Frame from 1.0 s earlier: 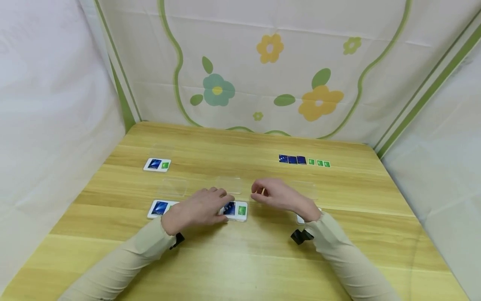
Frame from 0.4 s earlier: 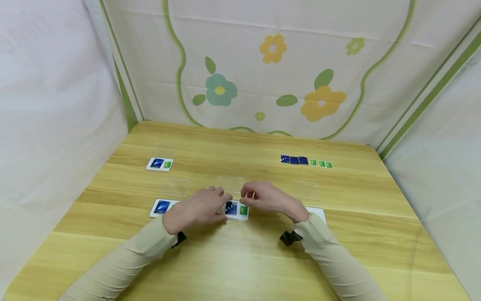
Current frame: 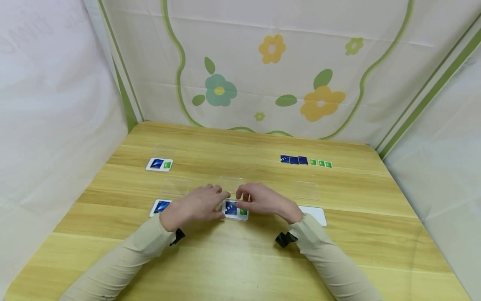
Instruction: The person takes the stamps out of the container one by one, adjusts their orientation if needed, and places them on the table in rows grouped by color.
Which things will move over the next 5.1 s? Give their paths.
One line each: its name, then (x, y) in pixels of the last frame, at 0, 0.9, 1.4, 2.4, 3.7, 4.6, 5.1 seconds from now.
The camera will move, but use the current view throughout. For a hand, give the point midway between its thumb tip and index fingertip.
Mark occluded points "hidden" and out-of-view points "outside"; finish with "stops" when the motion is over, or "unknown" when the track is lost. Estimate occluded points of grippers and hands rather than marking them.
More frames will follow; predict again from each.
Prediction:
right hand: (236, 204) (232, 210) (231, 210) (232, 212) (234, 216) (236, 213) (239, 208)

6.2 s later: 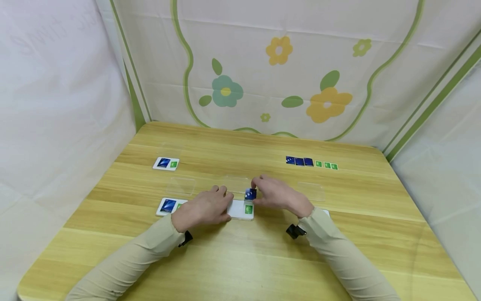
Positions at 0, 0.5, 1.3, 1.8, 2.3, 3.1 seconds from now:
dark blue stamp: (250, 194) (253, 189) (258, 182) (261, 177) (264, 172) (270, 166)
right hand: (252, 198) (255, 194) (259, 185) (263, 180) (266, 175) (272, 169)

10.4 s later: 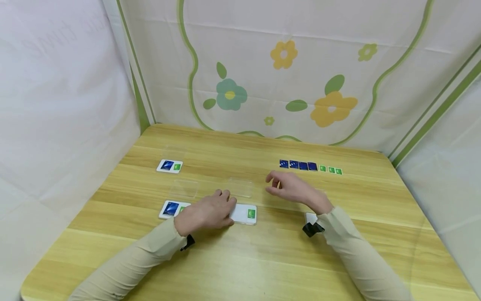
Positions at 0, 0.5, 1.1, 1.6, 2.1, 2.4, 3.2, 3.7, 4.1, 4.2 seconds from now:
right hand: (267, 188) (264, 194) (257, 204) (254, 210) (253, 215) stops

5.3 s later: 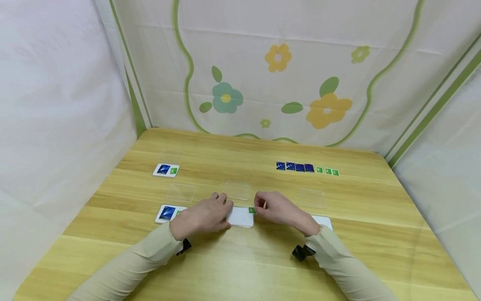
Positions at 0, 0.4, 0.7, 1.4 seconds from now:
small green stamp: (252, 210) (258, 203) (263, 198) (270, 188)
right hand: (256, 211) (262, 204) (267, 199) (274, 190)

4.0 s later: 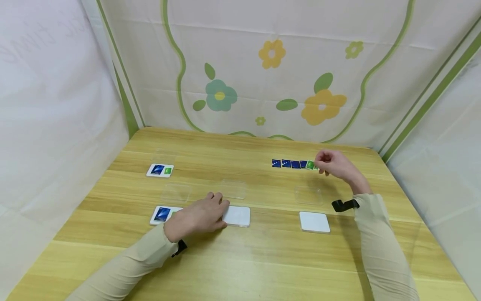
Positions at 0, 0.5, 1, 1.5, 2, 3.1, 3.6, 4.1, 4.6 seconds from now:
small green stamp: (310, 166) (316, 165) (321, 165) (326, 165) (332, 165) (339, 171) stops
right hand: (316, 164) (322, 163) (327, 163) (334, 163) (340, 164) (345, 168) stops

